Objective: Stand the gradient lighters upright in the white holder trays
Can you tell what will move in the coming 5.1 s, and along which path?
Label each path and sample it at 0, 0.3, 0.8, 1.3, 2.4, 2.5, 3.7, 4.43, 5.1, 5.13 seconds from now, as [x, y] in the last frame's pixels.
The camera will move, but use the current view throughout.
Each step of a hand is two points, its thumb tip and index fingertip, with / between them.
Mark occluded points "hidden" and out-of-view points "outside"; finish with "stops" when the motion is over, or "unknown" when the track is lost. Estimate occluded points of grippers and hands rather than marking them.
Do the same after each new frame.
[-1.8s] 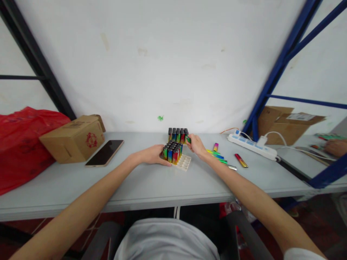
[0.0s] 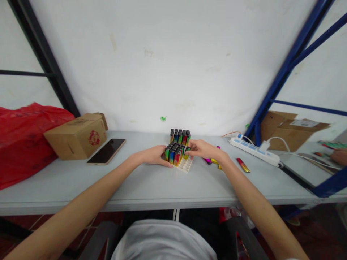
magenta-gold gradient lighter: [207, 160] [207, 160] [200, 146] [198, 136] [195, 141] [194, 141] [188, 150] [186, 153] stops
red-gold gradient lighter: [243, 165] [243, 165] [243, 165] [243, 165] [243, 165] [243, 165] [243, 165] [243, 165] [233, 158] [230, 156]
right hand: [186, 154]/[191, 152] [197, 153]/[198, 149] [195, 146]/[198, 148] [194, 133]/[195, 131] [192, 132]/[195, 143] [192, 133]/[195, 144] [186, 143]/[191, 144] [190, 143]/[200, 150] [226, 162]/[227, 151] [223, 161]/[225, 149]

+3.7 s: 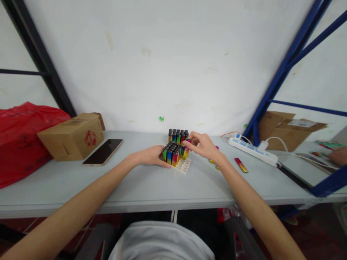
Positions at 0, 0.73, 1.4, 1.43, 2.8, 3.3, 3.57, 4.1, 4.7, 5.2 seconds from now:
green-gold gradient lighter: hidden hidden [213, 155] [213, 155] [205, 144] [198, 130] [197, 135] [197, 141] [195, 143] [194, 142]
red-gold gradient lighter: [241, 165] [241, 165] [231, 158] [228, 157] hidden hidden hidden hidden hidden hidden
right hand: [184, 144]/[189, 145] [188, 144]/[198, 150] [224, 163]/[226, 151] [222, 162]/[224, 149] [199, 143]/[203, 143] [199, 128]/[202, 129] [196, 134]/[196, 131] [190, 137]/[198, 146] [187, 139]/[195, 149] [187, 139]/[188, 144]

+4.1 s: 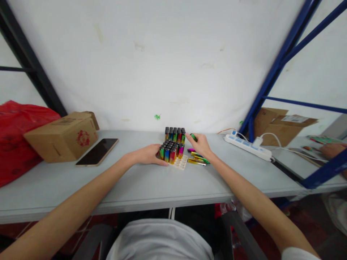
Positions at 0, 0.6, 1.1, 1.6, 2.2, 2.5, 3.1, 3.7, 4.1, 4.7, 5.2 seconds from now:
green-gold gradient lighter: [194, 138] [192, 140] [190, 139] [182, 153] stops
red-gold gradient lighter: hidden hidden hidden [205, 146] [205, 146] [205, 146] [204, 143] [194, 134] [193, 140] stops
right hand: [186, 134]/[195, 143] [184, 137]/[192, 146] [184, 137]/[185, 141] [177, 151]/[179, 149] [181, 147]/[181, 144] [196, 141]/[197, 143] [202, 147]/[203, 140] [192, 134]/[192, 137] [189, 132]/[196, 143] [190, 133]/[195, 144] [191, 130]/[189, 142]

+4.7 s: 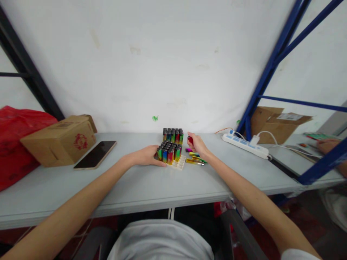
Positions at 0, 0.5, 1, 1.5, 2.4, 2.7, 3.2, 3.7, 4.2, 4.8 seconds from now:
red-gold gradient lighter: [190, 140] [191, 138] [186, 153] [177, 157] stops
magenta-gold gradient lighter: [191, 150] [191, 150] [191, 150] [191, 150] [191, 150] [192, 150] [194, 137] [190, 139] stops
right hand: [188, 133]/[193, 145] [189, 130]/[187, 143] [181, 143]/[183, 146] [176, 154]/[181, 152] [195, 142]/[196, 143] [198, 151]/[197, 149] [194, 132]/[193, 133] [188, 138]/[186, 137] [188, 134]/[189, 141] [186, 139]/[192, 146]

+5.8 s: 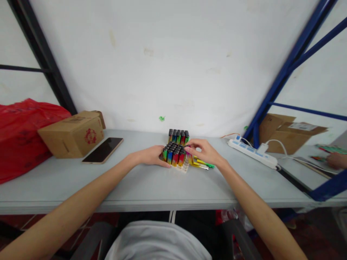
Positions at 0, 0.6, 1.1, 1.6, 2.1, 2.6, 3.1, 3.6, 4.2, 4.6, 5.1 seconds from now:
magenta-gold gradient lighter: [188, 155] [183, 159] [176, 161] stops
blue-gold gradient lighter: [202, 159] [202, 159] [202, 159] [200, 158] [199, 142] [200, 143] [196, 145] [196, 144] [190, 154] [188, 154] [187, 155]
left hand: [171, 168]/[175, 157] [171, 168]/[173, 157] [172, 167]/[173, 155] [172, 162]/[169, 157] [169, 166]/[167, 157] [166, 167]/[163, 159] stops
right hand: [186, 149]/[186, 150] [181, 162]/[181, 158] [193, 141]/[191, 140] [204, 160]/[203, 155] [199, 143]/[199, 142] [199, 135]/[198, 139] [189, 141]/[195, 149] [189, 143]/[195, 150] [186, 147]/[191, 154] [186, 154]/[190, 158] [200, 163]/[198, 160]

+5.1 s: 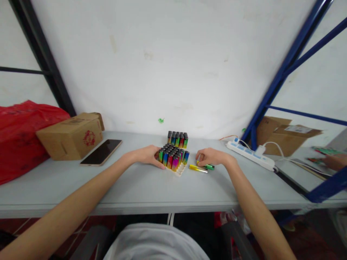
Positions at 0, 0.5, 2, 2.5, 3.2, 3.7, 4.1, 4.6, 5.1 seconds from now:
green-gold gradient lighter: [206, 165] [200, 144] [201, 142] [196, 145] [184, 159] stops
shiny gold gradient lighter: [198, 169] [198, 169] [198, 169] [198, 169] [198, 169] [198, 169] [198, 169] [197, 166] [196, 148]
right hand: [199, 165]/[197, 162] [198, 142]/[200, 141] [194, 139]/[200, 149] [190, 143]/[190, 145] [185, 154]/[186, 152] [185, 156]/[185, 153] [186, 155]/[186, 150] [196, 169]/[197, 165] [192, 143]/[194, 144]

